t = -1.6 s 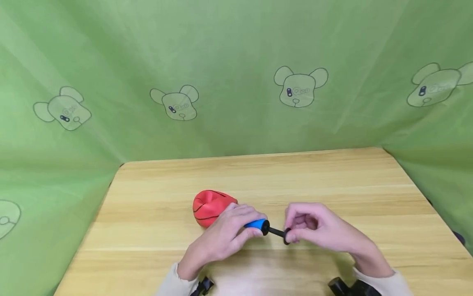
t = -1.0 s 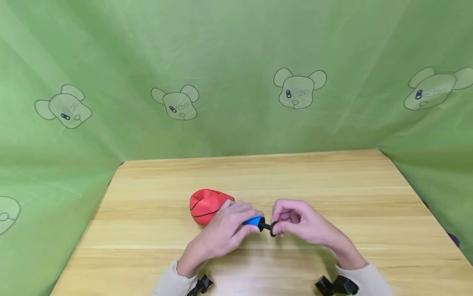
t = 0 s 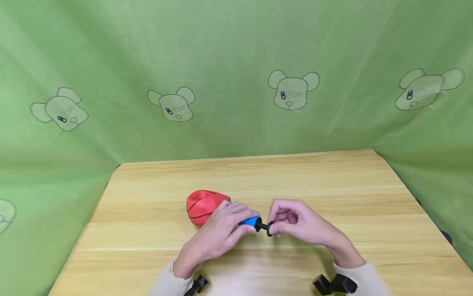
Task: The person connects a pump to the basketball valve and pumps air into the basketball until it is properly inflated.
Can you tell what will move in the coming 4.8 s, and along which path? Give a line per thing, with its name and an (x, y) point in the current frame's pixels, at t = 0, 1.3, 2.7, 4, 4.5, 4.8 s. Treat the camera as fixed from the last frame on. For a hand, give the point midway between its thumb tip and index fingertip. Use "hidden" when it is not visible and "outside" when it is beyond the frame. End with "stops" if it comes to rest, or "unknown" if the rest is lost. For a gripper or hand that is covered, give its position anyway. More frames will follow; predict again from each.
blue and black hand pump: (250, 222) (247, 219) (240, 215) (249, 223) (236, 212) (247, 222)
left hand: (270, 222) (266, 218) (259, 215) (269, 224) (256, 213) (266, 222)
right hand: (283, 226) (296, 228) (310, 233) (279, 228) (304, 229) (277, 228)

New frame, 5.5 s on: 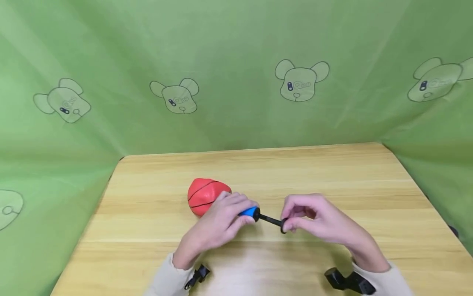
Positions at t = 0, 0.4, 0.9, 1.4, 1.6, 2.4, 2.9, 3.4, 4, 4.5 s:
right hand: (295, 224) (292, 225) (292, 222) (310, 231) (307, 227) (306, 231) (294, 227) (295, 228) (318, 227) (284, 221)

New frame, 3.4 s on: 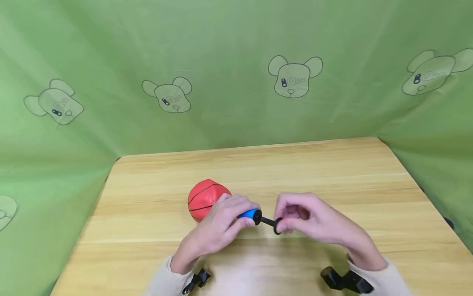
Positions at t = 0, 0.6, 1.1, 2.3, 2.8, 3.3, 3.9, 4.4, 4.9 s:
small red basketball: (207, 200) (201, 196) (203, 198) (198, 195) (204, 199) (200, 198) (197, 195) (203, 198) (199, 196)
blue and black hand pump: (250, 215) (238, 207) (245, 212) (236, 206) (247, 217) (240, 209) (235, 205) (246, 214) (237, 208)
left hand: (269, 217) (259, 209) (266, 214) (257, 208) (266, 218) (261, 209) (256, 206) (267, 216) (256, 208)
right hand: (289, 225) (311, 225) (278, 218) (302, 223) (283, 224) (295, 220) (309, 222) (279, 219) (311, 223)

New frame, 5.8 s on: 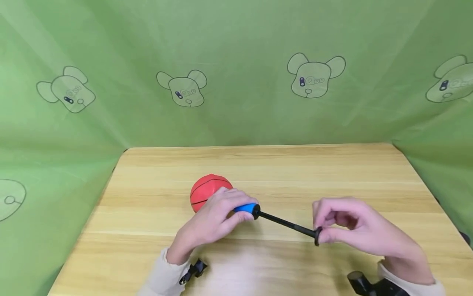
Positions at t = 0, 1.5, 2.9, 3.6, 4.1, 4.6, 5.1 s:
blue and black hand pump: (248, 210) (261, 221) (247, 208) (251, 212) (262, 219) (248, 210) (256, 216)
left hand: (269, 213) (281, 226) (267, 212) (271, 216) (282, 224) (268, 215) (277, 220)
right hand: (325, 233) (294, 229) (323, 235) (310, 232) (301, 230) (315, 234) (304, 230)

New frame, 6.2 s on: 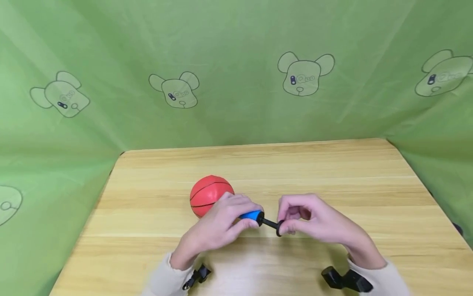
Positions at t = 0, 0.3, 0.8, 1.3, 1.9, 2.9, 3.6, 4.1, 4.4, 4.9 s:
small red basketball: (211, 197) (211, 196) (200, 191) (212, 196) (205, 193) (206, 194) (203, 191) (210, 195) (212, 196) (206, 193)
blue and black hand pump: (252, 216) (254, 218) (235, 203) (256, 219) (243, 208) (244, 210) (237, 205) (250, 215) (251, 218) (242, 210)
left hand: (273, 220) (272, 222) (256, 208) (274, 221) (262, 210) (264, 212) (258, 209) (270, 219) (270, 222) (263, 211)
right hand: (292, 226) (287, 226) (306, 227) (286, 225) (301, 225) (305, 225) (308, 228) (289, 225) (284, 226) (305, 228)

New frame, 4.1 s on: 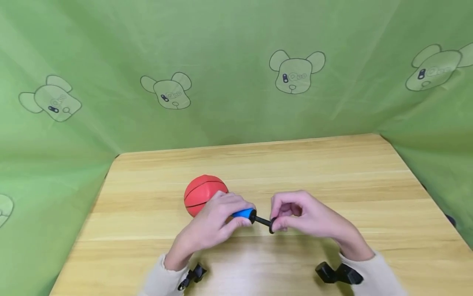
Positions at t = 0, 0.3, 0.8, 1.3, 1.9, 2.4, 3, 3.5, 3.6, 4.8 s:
blue and black hand pump: (245, 215) (246, 218) (237, 209) (250, 219) (241, 211) (247, 217) (243, 213) (247, 218) (244, 216) (235, 208)
left hand: (265, 217) (265, 221) (258, 210) (269, 222) (262, 214) (266, 220) (264, 215) (265, 220) (263, 218) (257, 211)
right hand: (284, 223) (279, 224) (300, 225) (284, 226) (299, 226) (282, 224) (288, 225) (281, 226) (288, 228) (306, 229)

